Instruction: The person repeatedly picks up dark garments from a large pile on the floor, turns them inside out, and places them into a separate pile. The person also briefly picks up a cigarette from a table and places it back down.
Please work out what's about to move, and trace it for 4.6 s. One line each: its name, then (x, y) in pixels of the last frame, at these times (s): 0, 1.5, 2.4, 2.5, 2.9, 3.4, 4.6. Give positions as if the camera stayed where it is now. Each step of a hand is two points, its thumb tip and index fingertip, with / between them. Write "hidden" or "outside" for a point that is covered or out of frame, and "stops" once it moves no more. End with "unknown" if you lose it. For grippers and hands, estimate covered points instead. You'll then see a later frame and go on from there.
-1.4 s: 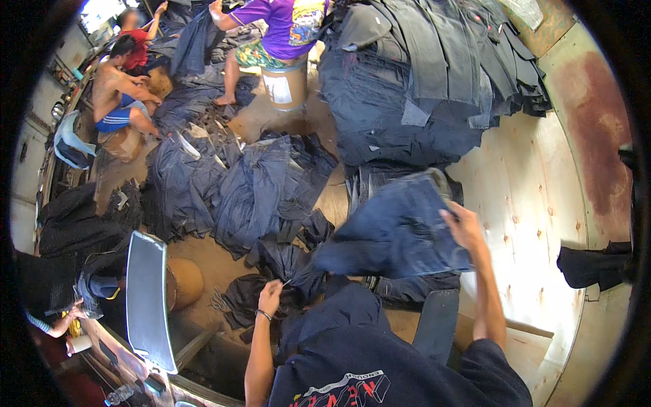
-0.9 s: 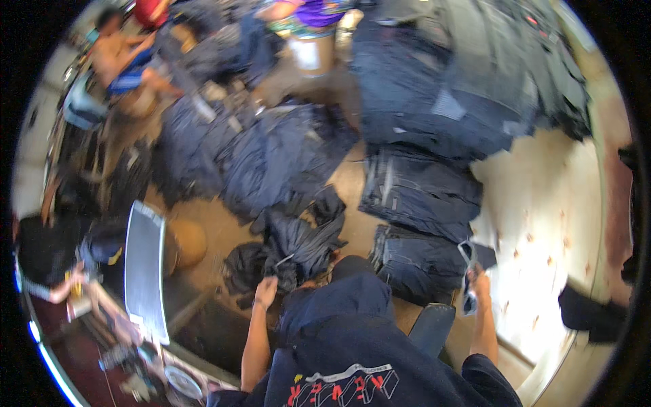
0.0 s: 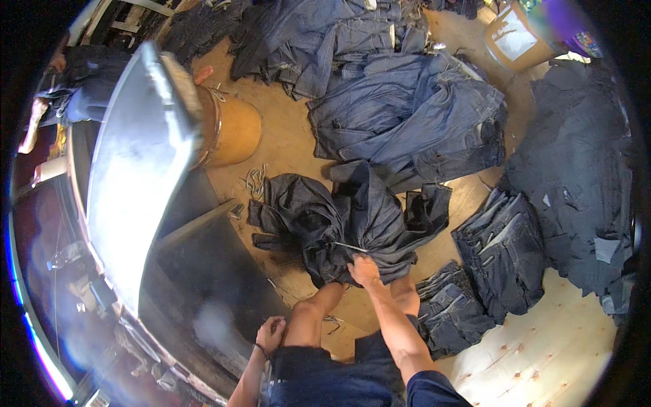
bundle of dark jeans: (361, 226) (311, 300) (325, 301) (323, 302) (327, 304) (320, 290) (327, 306)
thin tie string: (349, 246) (348, 285) (362, 274) hidden hidden hidden hidden
left hand: (285, 324)/(283, 320) (329, 316)/(343, 314) (342, 312)/(343, 308) (339, 314)/(334, 309) (340, 312)/(342, 302) (336, 317)/(341, 309) (342, 326)/(338, 318)
right hand: (351, 266)/(357, 257) (130, 328)/(125, 319) (197, 381)/(191, 380) (210, 388)/(204, 388) (277, 347)/(273, 342) (346, 320)/(340, 306) (98, 283)/(100, 272)

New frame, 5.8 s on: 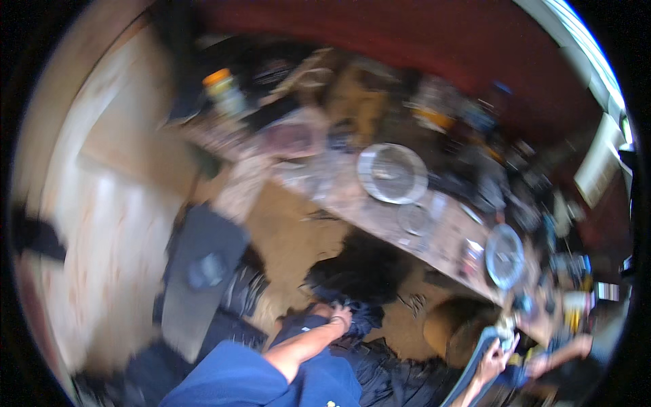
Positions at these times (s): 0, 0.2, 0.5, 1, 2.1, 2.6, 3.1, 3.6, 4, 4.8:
white cigarette: (508, 340) (508, 340) (508, 340) (508, 340) (501, 346) (489, 358) (328, 401) (351, 390) (359, 365) (504, 339)
bundle of dark jeans: (356, 313) (350, 323) (353, 323) (367, 322) (353, 324) (355, 325) (357, 342) (364, 347) (365, 349) (360, 325)
left hand: (343, 324)/(344, 320) (327, 325)/(332, 316) (331, 318)/(338, 308) (350, 305)/(351, 300) (333, 322)/(342, 311) (339, 316)/(342, 311) (356, 321)/(361, 310) (361, 326)/(364, 314) (350, 327)/(352, 315) (340, 313)/(340, 303)
right hand: (501, 343)/(517, 339) (489, 373)/(508, 380) (479, 399)/outside (482, 385)/(496, 396) (502, 352)/(506, 343) (478, 365)/(483, 363) (323, 398)/(322, 398) (347, 388)/(345, 387) (356, 365)/(354, 363) (498, 347)/(499, 347)

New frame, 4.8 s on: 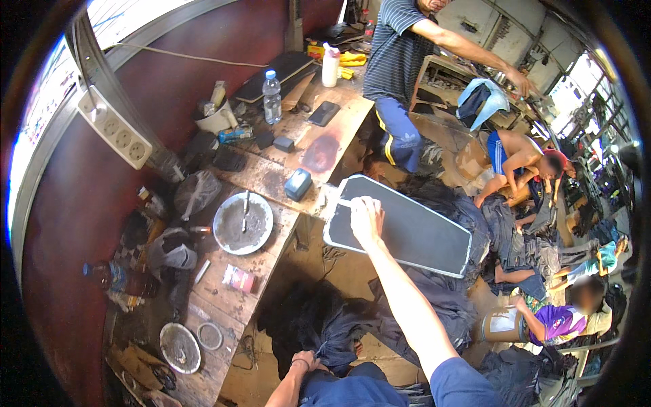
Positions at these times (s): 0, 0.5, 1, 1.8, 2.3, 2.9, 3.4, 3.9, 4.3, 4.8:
bundle of dark jeans: (336, 338) (327, 339) (355, 352) (404, 370) (393, 377) (333, 353) (330, 342) (346, 337) (358, 321) (358, 321)
thin tie string: hidden hidden hidden hidden hidden (320, 351) (339, 351) (321, 348) (304, 343) (271, 388)
small white tag: hidden hidden hidden hidden hidden hidden hidden (380, 325) (455, 243) (454, 239)
left hand: (320, 360)/(313, 357) (301, 345)/(291, 342) (406, 342)/(396, 336) (395, 379)/(385, 386) (381, 398)/(366, 404) (332, 362)/(329, 364) (341, 358)/(341, 361) (326, 352)/(325, 356) (292, 356)/(293, 359) outside
right hand: (355, 210)/(356, 206) (415, 335)/(430, 324) (538, 397)/(541, 399) (569, 392)/(573, 389) unknown

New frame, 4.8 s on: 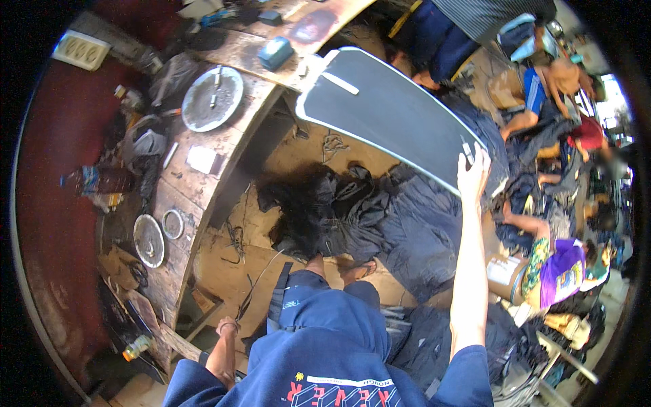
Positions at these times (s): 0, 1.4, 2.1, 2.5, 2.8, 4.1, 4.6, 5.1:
bundle of dark jeans: (341, 219) (344, 230) (339, 228) (342, 230) (350, 236) (436, 305) (420, 298) (416, 299)
thin tie string: (254, 285) (299, 267) (299, 267) (299, 267) hidden hidden hidden hidden
left hand: (239, 326)/(231, 322) (359, 219)/(359, 215) (339, 221)/(338, 213) (337, 220)/(342, 212) (332, 230)/(337, 220) (419, 330)/(435, 309) (422, 313)/(435, 295) (431, 307)/(431, 302)
right hand: (463, 152)/(478, 144) (335, 235)/(327, 238) (329, 237)/(330, 243) (333, 238)/(327, 237) (340, 246)/(340, 248) (416, 340)/(448, 330) (458, 338)/(452, 328) (434, 338)/(418, 337)

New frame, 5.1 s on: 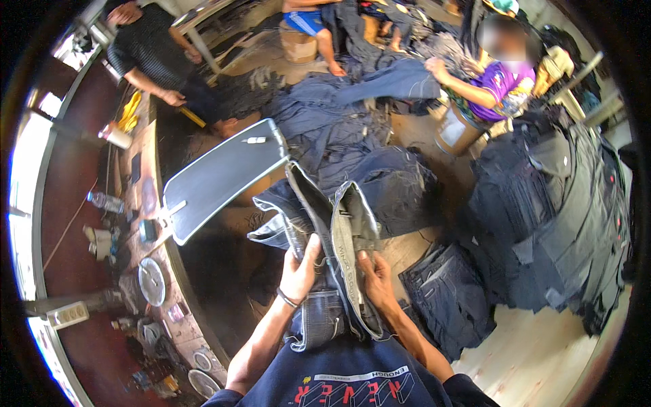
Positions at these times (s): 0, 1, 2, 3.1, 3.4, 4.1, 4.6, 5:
bundle of dark jeans: (315, 249) (303, 276) (363, 285) (345, 284) (359, 288) (345, 272) (314, 276) (259, 236)
dark denim jeans: (356, 254) (465, 354) (492, 326) (492, 326) hidden hidden hidden hidden
dark denim jeans: hidden (272, 254) (344, 262) (391, 290) (500, 354) (450, 299) stops
dark denim jeans: hidden hidden hidden hidden hidden hidden (340, 236) (357, 245)
left hand: (320, 243)/(324, 239) (276, 256)/(276, 246) (366, 285)/(367, 268) (343, 275)/(341, 268) (338, 263)/(331, 254) (360, 277)/(357, 261) (330, 279)/(327, 248) (296, 262)/(291, 234)
right hand: (363, 254)/(358, 267) (492, 379)/(496, 370) (417, 310)/(436, 287) (452, 299)/(451, 290) (546, 371)/(548, 368) (387, 287)/(395, 259) (328, 288)/(335, 261) (355, 249)/(359, 242)

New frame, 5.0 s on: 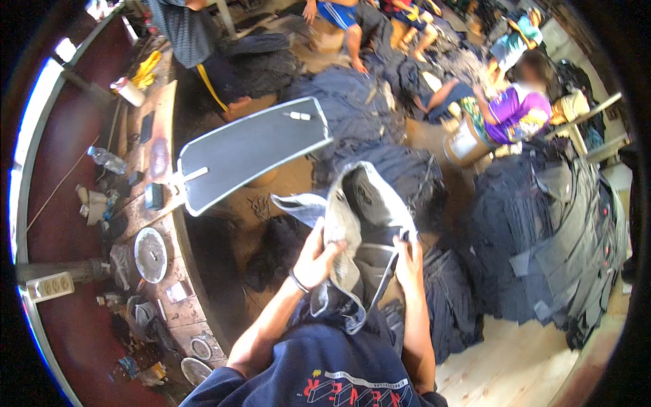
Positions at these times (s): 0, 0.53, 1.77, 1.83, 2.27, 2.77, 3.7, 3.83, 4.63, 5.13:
bundle of dark jeans: (303, 214) (305, 211) (352, 268) (355, 264) (365, 248) (361, 237) (423, 289) (459, 316) (424, 282) (424, 282)
dark denim jeans: (366, 239) (366, 257) (451, 308) (451, 308) (451, 308) (451, 308) (451, 308) hidden hidden hidden
left hand: (342, 245)/(338, 216) (351, 250)/(340, 223) (380, 271)/(379, 259) (383, 270)/(381, 259) (388, 263)/(395, 257) (336, 230)/(328, 219) (398, 279)/(399, 264) (383, 259)/(380, 248) (299, 303)/(293, 305) (300, 282)/(297, 286)
right hand: (396, 238)/(396, 232) (413, 247)/(409, 240) (424, 277)/(423, 272) (407, 270)/(405, 266) (391, 268)/(396, 250) (412, 252)/(410, 242) (477, 307)/(478, 301) (510, 343)/(510, 340) (427, 300)/(428, 296) (403, 288)/(405, 287)

